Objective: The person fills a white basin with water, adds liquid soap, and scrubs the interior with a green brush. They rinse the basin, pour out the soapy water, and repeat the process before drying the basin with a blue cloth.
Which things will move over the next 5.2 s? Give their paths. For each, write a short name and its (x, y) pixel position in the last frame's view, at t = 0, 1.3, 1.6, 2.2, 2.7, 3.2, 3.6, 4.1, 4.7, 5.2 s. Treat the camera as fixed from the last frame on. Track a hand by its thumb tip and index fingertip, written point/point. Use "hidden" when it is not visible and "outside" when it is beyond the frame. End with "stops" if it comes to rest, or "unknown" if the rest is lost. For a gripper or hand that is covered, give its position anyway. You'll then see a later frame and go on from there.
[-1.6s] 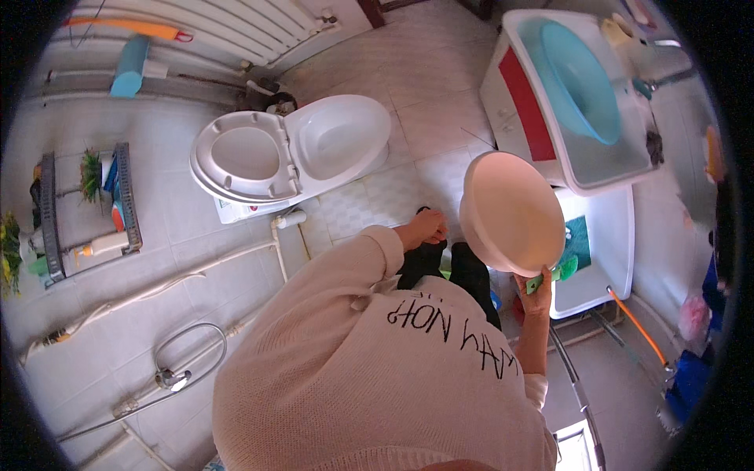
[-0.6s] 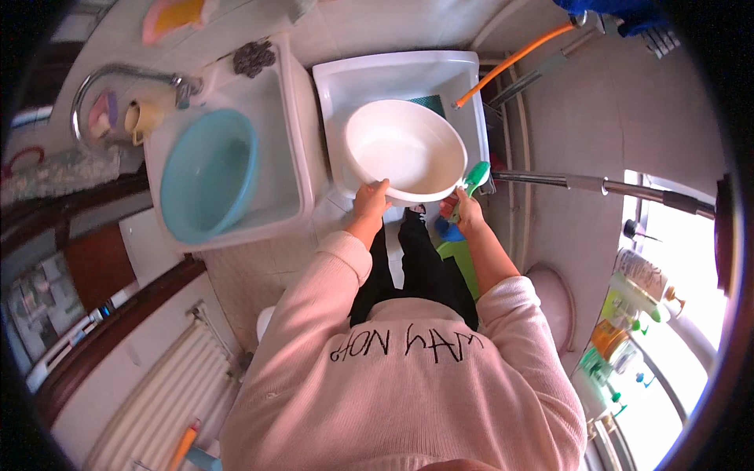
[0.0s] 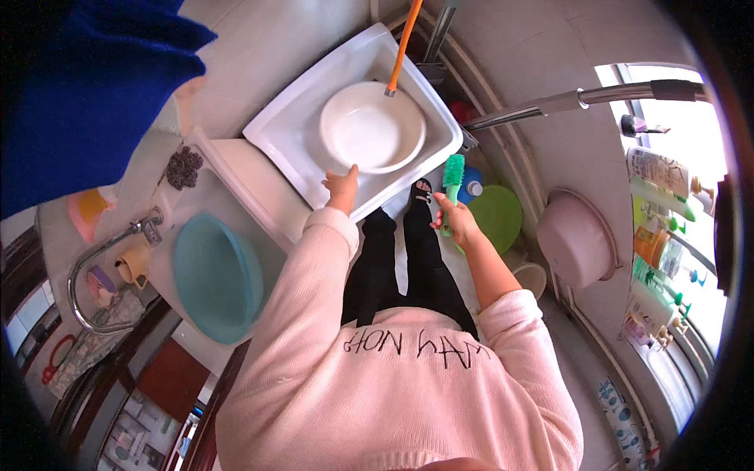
green scrub brush: (451, 188) (423, 145) (396, 135) (393, 127) (373, 99) (397, 122) (391, 124) (395, 118) (394, 132) (391, 138)
left hand: (354, 167)/(334, 171) outside (391, 50)/(391, 34) (363, 194)/(364, 188) (371, 225)/(372, 220) (374, 213)/(375, 210) (380, 208)/(381, 205) (375, 156)/(373, 154) (381, 108)/(380, 113) (380, 136)/(382, 134)
right hand: (440, 197)/(433, 199) (429, 147)/(422, 156) (402, 143)/(398, 146) (407, 136)/(403, 142) (383, 108)/(379, 113) (415, 144)/(414, 127) (404, 129)/(397, 136) (412, 133)/(406, 137) (408, 148)/(404, 139) (408, 149)/(406, 150)

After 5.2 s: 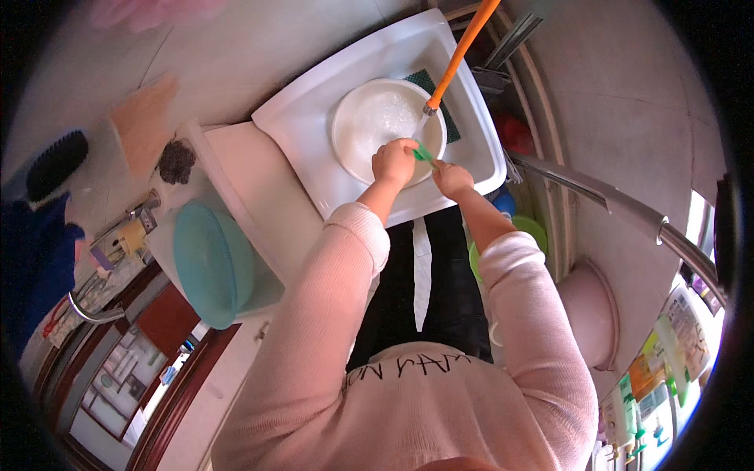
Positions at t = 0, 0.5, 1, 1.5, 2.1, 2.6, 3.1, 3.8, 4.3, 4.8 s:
green scrub brush: (422, 154) (432, 152) (440, 184) (398, 162) (171, 300) (97, 220) (65, 212) (35, 148) (32, 139) (36, 132)
left hand: (408, 153)/(411, 149) (355, 203)/(362, 205) (351, 213)/(333, 195) (302, 210)/(292, 176) (130, 294)/(75, 271) (109, 266)/(90, 253) (46, 251)/(48, 231) (14, 195)/(23, 177) unknown
right hand: (439, 170)/(438, 168) (454, 172)/(442, 167) (447, 199)/(447, 190) (420, 186)/(424, 176) (185, 337)/(188, 302) (94, 338)/(76, 279) unknown

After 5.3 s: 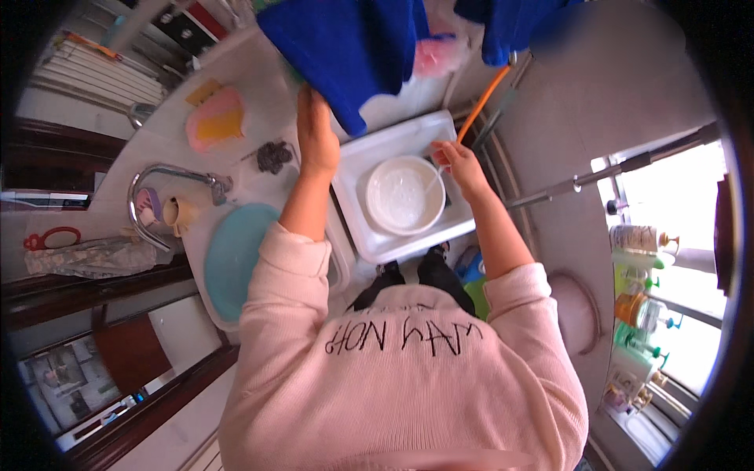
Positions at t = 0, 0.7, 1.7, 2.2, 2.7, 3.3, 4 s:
left hand: (316, 94)/(325, 77) (423, 196)/(419, 200) (429, 171)/(435, 174) (423, 178)/(427, 183) (441, 177)/(443, 184) (425, 195)/(424, 189) (452, 215)/(455, 192)
right hand: (445, 143)/(434, 148) (437, 187)/(431, 190) (439, 177)/(432, 174) (435, 179)/(430, 180) (458, 180)/(455, 179) (531, 62)/(540, 56) (455, 204)/(467, 190)

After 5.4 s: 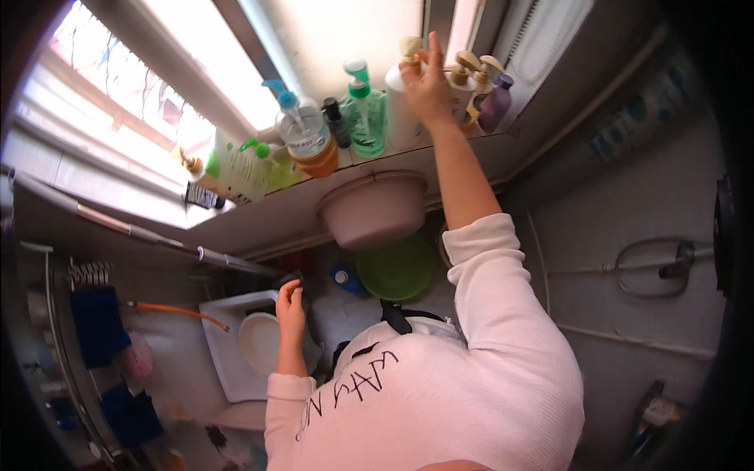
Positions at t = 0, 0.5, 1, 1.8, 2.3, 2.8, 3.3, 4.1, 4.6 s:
white pump soap bottle: (403, 101) (413, 113) (296, 248) (265, 337) (255, 349) (250, 353) (240, 351) (305, 260) (419, 112)
left hand: (298, 290)/(298, 282) (318, 280)/(321, 273) (295, 295)/(313, 286) (280, 352)/(293, 344) (276, 360)/(291, 349) (270, 365)/(284, 352) (259, 364)/(271, 349) (309, 303)/(318, 300) (325, 281)/(328, 282)
right hand: (404, 66)/(431, 39) (410, 80)/(413, 58) (276, 212)/(270, 188) (193, 360)/(186, 358) (191, 377)/(186, 378) (191, 384)/(185, 383) (188, 386)/(175, 386) (288, 235)/(286, 201) (434, 62)/(449, 46)

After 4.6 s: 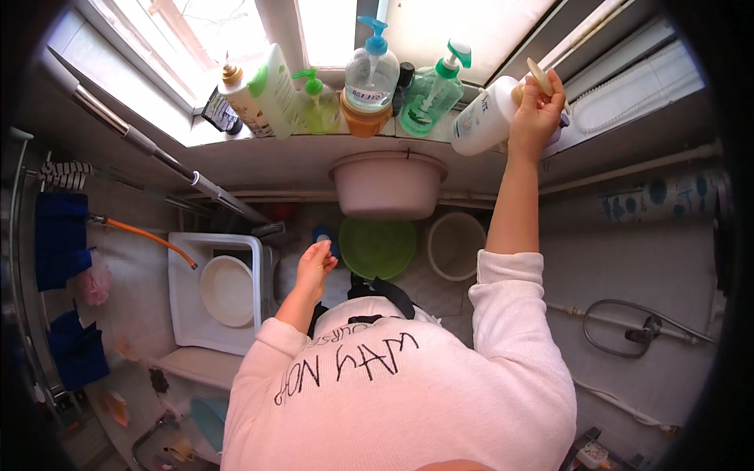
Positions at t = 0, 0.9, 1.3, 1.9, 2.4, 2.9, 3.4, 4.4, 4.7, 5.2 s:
white plastic basin: (229, 291) (229, 291) (229, 291) (237, 288) (238, 292) (228, 306) (221, 298) (208, 324) (193, 325) (184, 315)
left hand: (325, 243)/(327, 245) (285, 264)/(289, 260) (227, 320)/(236, 320) (247, 338)/(249, 333) (259, 338)/(261, 333) (249, 340)/(252, 334) (240, 353)/(243, 347) (217, 374)/(220, 370) (209, 381)/(208, 376) (211, 370)/(212, 363)
right hand: (530, 80)/(545, 73) (329, 134)/(334, 104) (225, 282)/(217, 269) (260, 273)/(266, 266) (253, 275)/(260, 271) (246, 284)/(253, 285) (242, 281)/(248, 281) (241, 301)/(244, 303) (226, 302)/(230, 303) (207, 296)/(210, 293)

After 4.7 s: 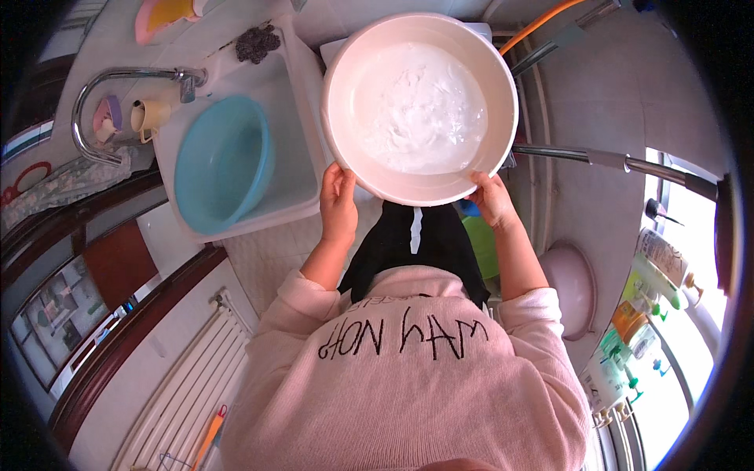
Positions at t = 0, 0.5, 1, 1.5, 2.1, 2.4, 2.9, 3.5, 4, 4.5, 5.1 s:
white plastic basin: (419, 110) (435, 96) (430, 114) (430, 112) (428, 104) (435, 116) (429, 109) (435, 105) (441, 100) (451, 103) (478, 125)
left hand: (349, 171)/(348, 159) (362, 162)/(366, 154) (357, 171)/(359, 164) (362, 166)/(362, 160) (363, 164)/(364, 161) (368, 174)/(370, 169) (367, 166)/(366, 163) (377, 162)/(377, 161) (379, 156)/(380, 155) (393, 163)/(394, 162) (438, 174)/(443, 185)
right hand: (474, 172)/(466, 169) (497, 162)/(492, 156) (493, 172)/(484, 171) (491, 163)/(483, 163) (491, 153)/(485, 155) (495, 164)/(488, 164) (491, 157)/(485, 157) (497, 150)/(492, 151) (501, 148)/(494, 149) (512, 151)/(507, 151) (532, 144)/(537, 153)

